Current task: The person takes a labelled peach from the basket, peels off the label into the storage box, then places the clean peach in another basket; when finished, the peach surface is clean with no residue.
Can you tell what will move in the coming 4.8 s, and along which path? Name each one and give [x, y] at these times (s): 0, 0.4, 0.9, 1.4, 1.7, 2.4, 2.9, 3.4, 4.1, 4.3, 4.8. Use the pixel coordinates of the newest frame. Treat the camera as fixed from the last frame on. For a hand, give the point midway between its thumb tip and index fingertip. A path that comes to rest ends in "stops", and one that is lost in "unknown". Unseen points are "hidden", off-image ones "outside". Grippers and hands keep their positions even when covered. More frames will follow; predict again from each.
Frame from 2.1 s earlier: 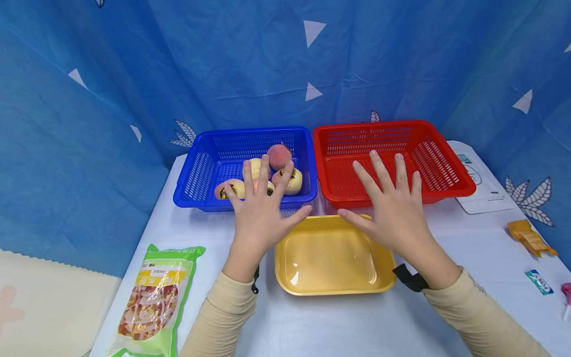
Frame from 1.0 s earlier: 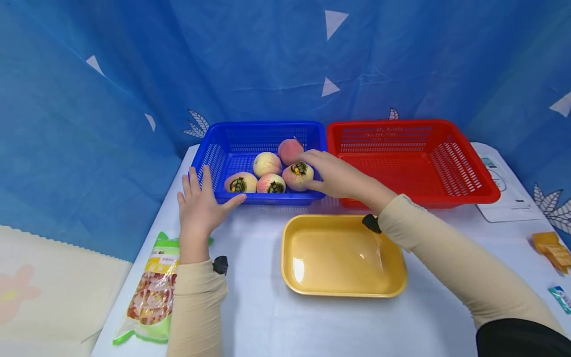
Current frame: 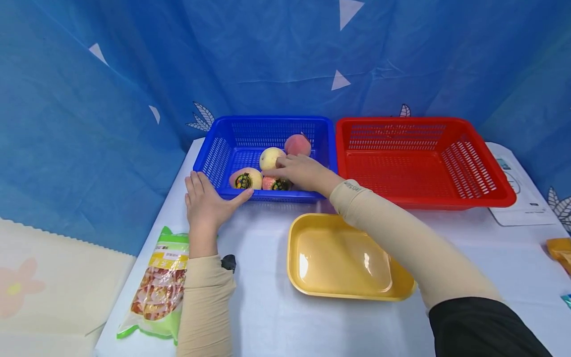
pale yellow peach with red speckles: [277, 183] [277, 178] [283, 159] [301, 158] [317, 163] [345, 175] [351, 182] [358, 189] [366, 193] [367, 195] [367, 198]
round black and gold label: [280, 184] [279, 180] [283, 161] [298, 159] [315, 162] [344, 175] [350, 182] [357, 189] [362, 194] [362, 195] [363, 198]
right hand: [273, 179] [275, 178] [283, 158] [296, 159] [309, 161] [338, 175] [345, 182] [349, 188] [355, 192] [356, 194] [356, 197]

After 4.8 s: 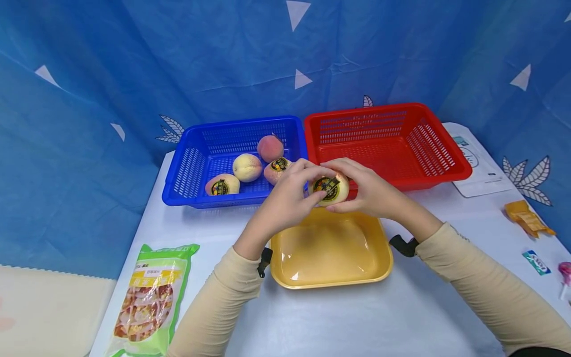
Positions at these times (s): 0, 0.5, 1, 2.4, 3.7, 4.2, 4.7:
pale yellow peach with red speckles: [330, 187] [332, 189] [333, 190] [338, 189] [341, 192] [350, 189] [357, 186]
round black and gold label: [327, 188] [328, 190] [328, 191] [333, 192] [334, 195] [325, 192] [309, 245]
left hand: [330, 186] [331, 187] [330, 187] [331, 189] [332, 193] [324, 191] [310, 245]
right hand: [323, 189] [324, 191] [324, 192] [331, 190] [330, 194] [344, 190] [355, 187]

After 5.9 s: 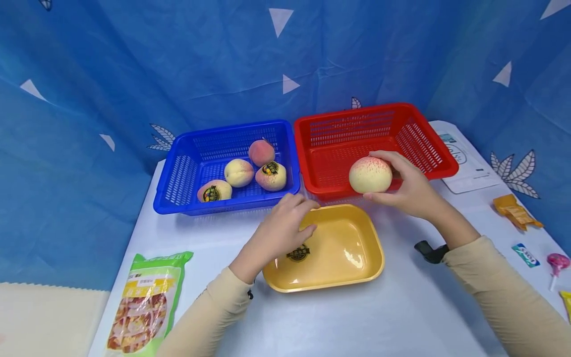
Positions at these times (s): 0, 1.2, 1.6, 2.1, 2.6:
pale yellow peach with red speckles: [370, 176] [385, 151] [385, 150] [383, 150] [373, 147]
right hand: [369, 175] [385, 148] [385, 146] [386, 145] [359, 138]

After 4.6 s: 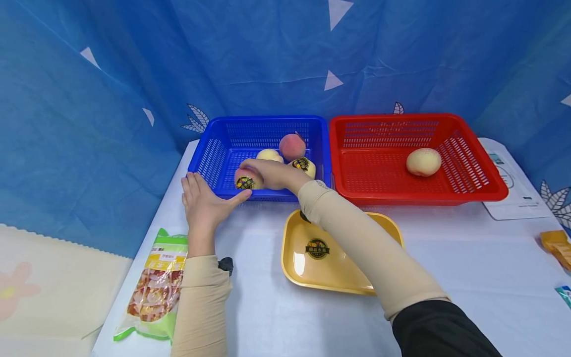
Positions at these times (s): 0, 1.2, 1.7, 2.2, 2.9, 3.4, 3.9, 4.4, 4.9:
pink and yellow peach: [248, 178] [274, 164] [296, 161] [324, 166] [345, 176] [350, 178] [363, 174] [386, 171] [394, 175]
round black and gold label: [244, 183] [270, 163] [290, 162] [318, 167] [335, 178] [337, 182] [344, 185] [346, 243] [345, 262]
right hand: [245, 178] [271, 162] [291, 159] [321, 165] [335, 176] [340, 178] [354, 173] [378, 172] [385, 174]

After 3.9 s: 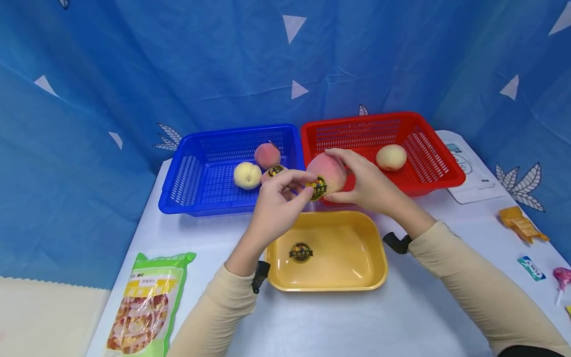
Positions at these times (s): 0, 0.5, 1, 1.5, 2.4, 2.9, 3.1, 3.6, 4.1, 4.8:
pink and yellow peach: [327, 175] [348, 170] [355, 173] [383, 161] [411, 167] [404, 171] [391, 175] stops
round black and gold label: [317, 187] [326, 242] [328, 262] stops
left hand: [314, 187] [326, 240] [326, 259] [321, 218] unknown
right hand: [327, 175] [349, 171] [356, 173] [385, 161] [414, 165] [406, 167] [398, 153] [321, 159] [281, 174] [268, 180]

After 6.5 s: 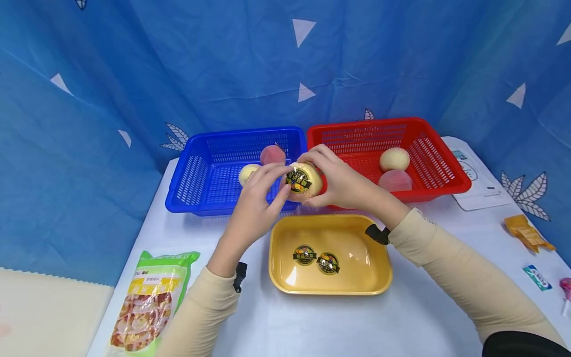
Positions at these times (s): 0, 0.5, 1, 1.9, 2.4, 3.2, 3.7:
yellow peach with pink tip: [303, 181] [307, 184] [311, 186] [324, 178] [342, 177] [384, 166] [427, 161]
round black and gold label: [299, 179] [303, 185] [304, 190] [304, 201] [314, 254] [312, 269] [312, 269]
left hand: [289, 178] [298, 183] [300, 185] [298, 199] [313, 252] [317, 227] [316, 189]
right hand: [300, 183] [302, 186] [305, 189] [322, 182] [342, 179] [387, 168] [430, 159]

